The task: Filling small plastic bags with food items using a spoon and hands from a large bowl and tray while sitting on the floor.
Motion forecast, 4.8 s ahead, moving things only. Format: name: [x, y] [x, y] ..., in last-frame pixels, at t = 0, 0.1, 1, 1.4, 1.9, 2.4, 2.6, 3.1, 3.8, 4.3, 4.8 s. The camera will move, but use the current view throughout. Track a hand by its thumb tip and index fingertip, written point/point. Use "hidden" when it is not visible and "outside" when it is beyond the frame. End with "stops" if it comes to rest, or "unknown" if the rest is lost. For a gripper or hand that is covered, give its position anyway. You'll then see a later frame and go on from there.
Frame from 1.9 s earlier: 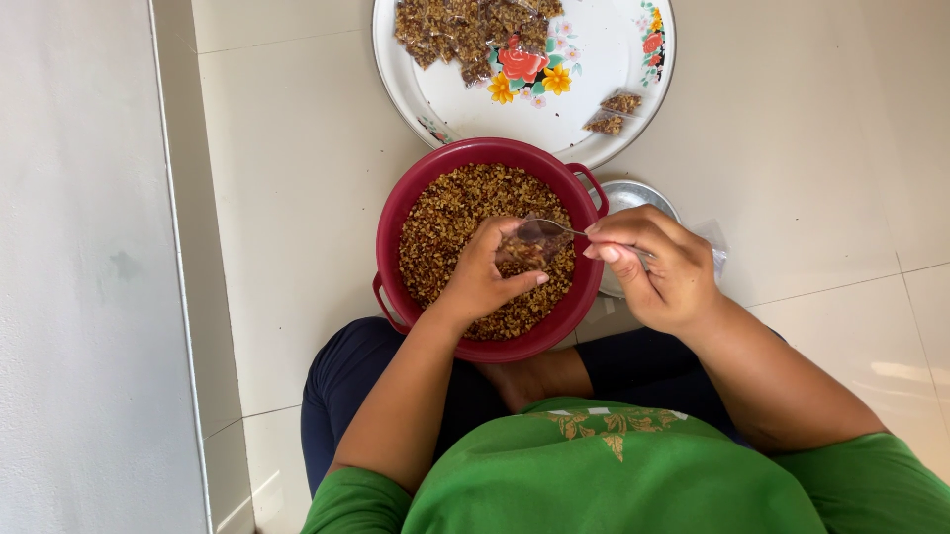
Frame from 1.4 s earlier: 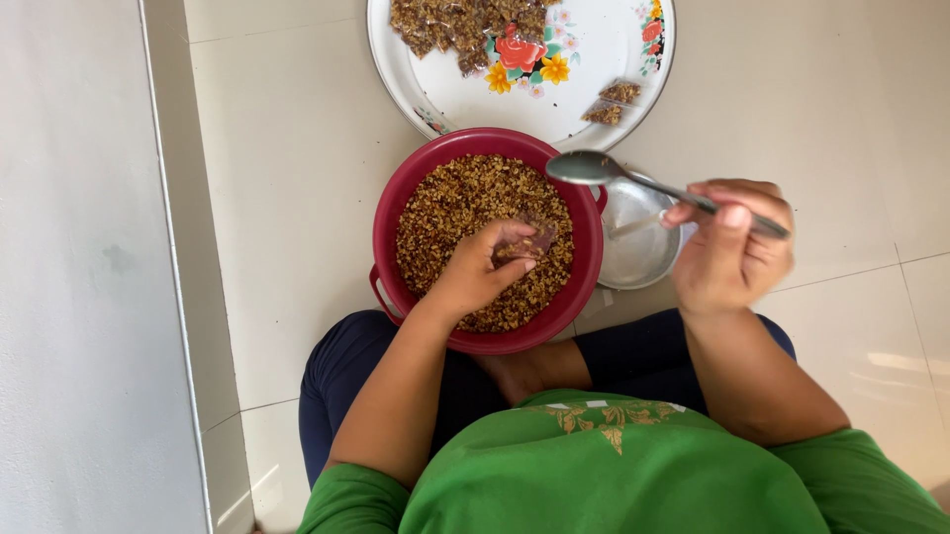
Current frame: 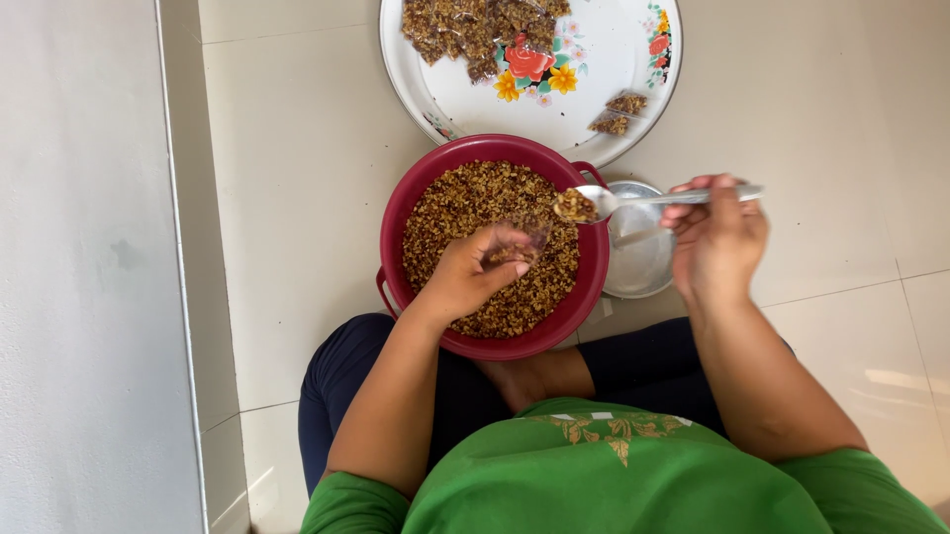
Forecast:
metal spoon: [650, 200] [678, 187] [666, 158] [662, 157] [659, 158] [656, 157] [656, 156] [656, 157] [612, 234] [573, 247] [537, 281]
small clear plastic bag of nut mix: [515, 249] [528, 252] [543, 269] [545, 270] [546, 271] [546, 272] [547, 273] [549, 272] [545, 272] [537, 245] [533, 243]
left hand: [526, 270]/[527, 242] [530, 279]/[536, 251] [540, 297]/[552, 269] [539, 298]/[552, 269] [541, 298]/[555, 270] [543, 301]/[558, 272] [543, 301]/[558, 273] [543, 301]/[554, 271] [548, 300]/[555, 268] [541, 274]/[546, 241] [536, 268]/[541, 237]
right hand: [737, 177]/[705, 183] [770, 160]/[744, 168] [737, 93]/[713, 110] [728, 92]/[709, 105] [723, 91]/[700, 108] [719, 92]/[691, 110] [718, 92]/[690, 111] [716, 94]/[692, 113] [653, 215]/[624, 216] [618, 235]/[603, 237] [572, 263]/[558, 269]

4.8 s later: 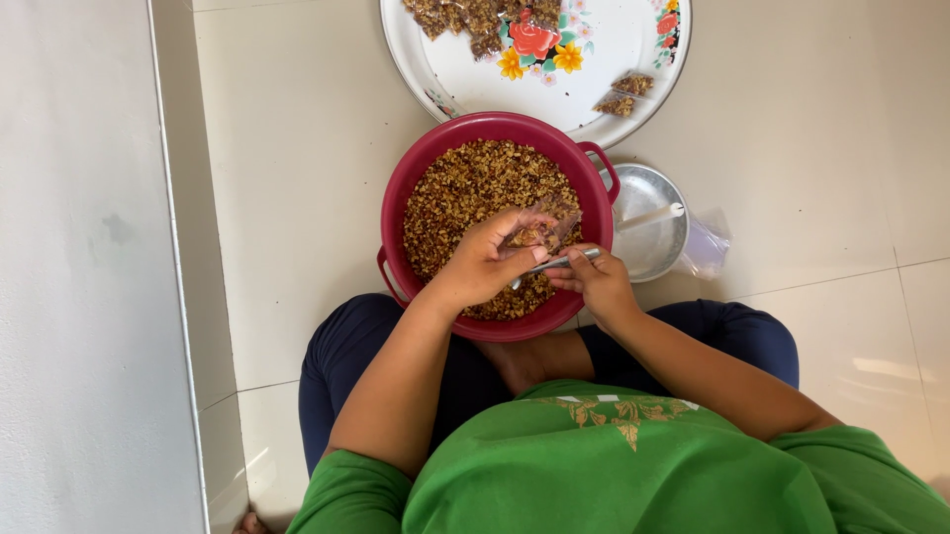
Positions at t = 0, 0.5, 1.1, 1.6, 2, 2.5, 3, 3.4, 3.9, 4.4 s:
metal spoon: [540, 267] [580, 251] [684, 155] [692, 132] stops
small clear plastic bag of nut mix: [540, 227] [529, 214] [534, 229] [546, 239] [548, 242] stops
left hand: [543, 252]/[548, 220] [529, 235]/[538, 202] [531, 251]/[541, 218] [539, 261]/[552, 229] [540, 264]/[553, 233] [541, 267]/[554, 235] [541, 268]/[554, 236] [542, 269]/[555, 236] [543, 271]/[554, 235] [541, 272]/[547, 249]
right hand: [576, 249]/[562, 255] [600, 231]/[587, 241] [763, 115]/[745, 121] [783, 68]/[763, 76] [767, 61]/[751, 70] stops

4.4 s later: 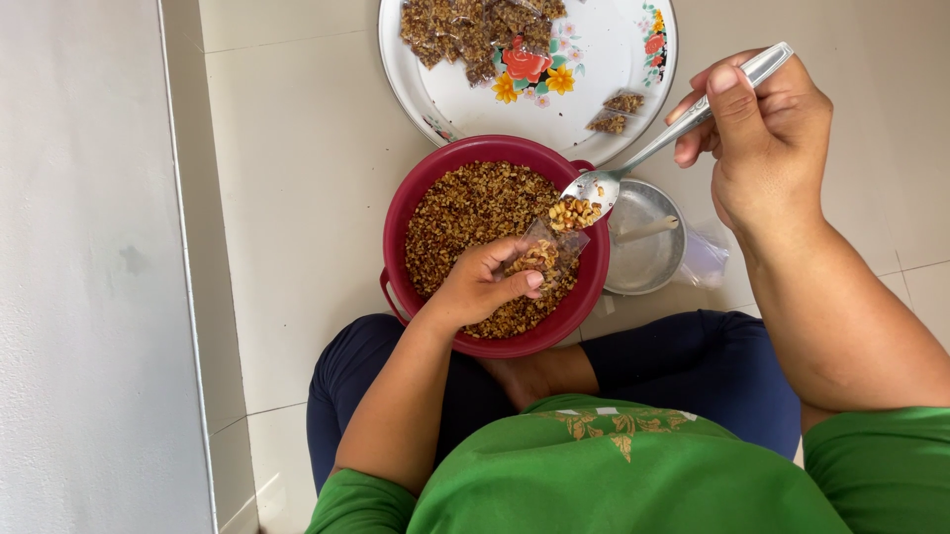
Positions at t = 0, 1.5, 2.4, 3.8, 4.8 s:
metal spoon: [665, 138] [600, 211] [625, 191] [659, 165] [669, 133]
small clear plastic bag of nut mix: [545, 257] [534, 259] [523, 235] [517, 227] [534, 249]
left hand: [536, 281]/[542, 259] [539, 285]/[543, 256] [525, 258]/[531, 224] [513, 249]/[522, 225] [528, 269]/[538, 237]
right hand: [726, 72]/[715, 81] [646, 188]/[637, 180] [683, 173]/[668, 177] [723, 122]/[706, 127] [742, 73]/[726, 84]

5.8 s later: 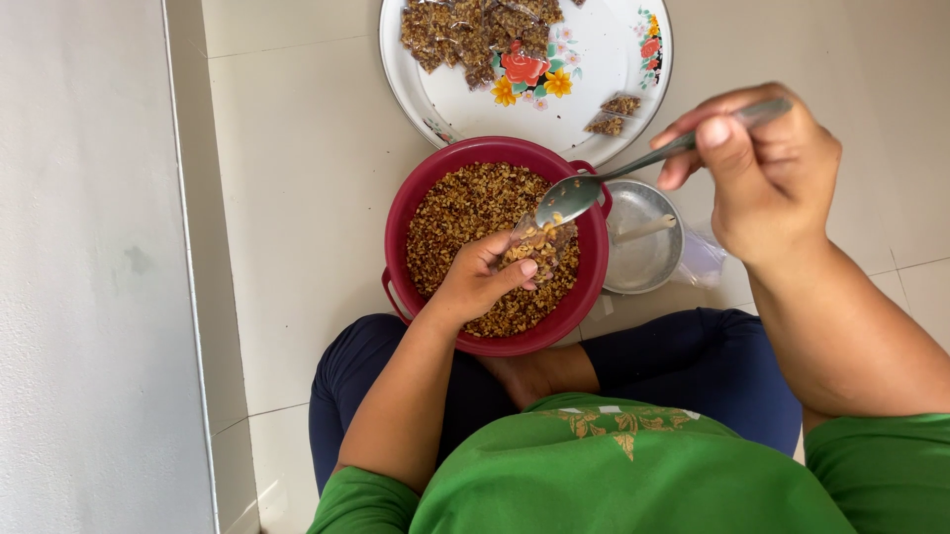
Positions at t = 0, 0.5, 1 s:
metal spoon: [653, 157] [591, 249] [563, 263]
right hand: [711, 128]/[703, 127] [627, 241]/[624, 237] [575, 278]/[587, 233]

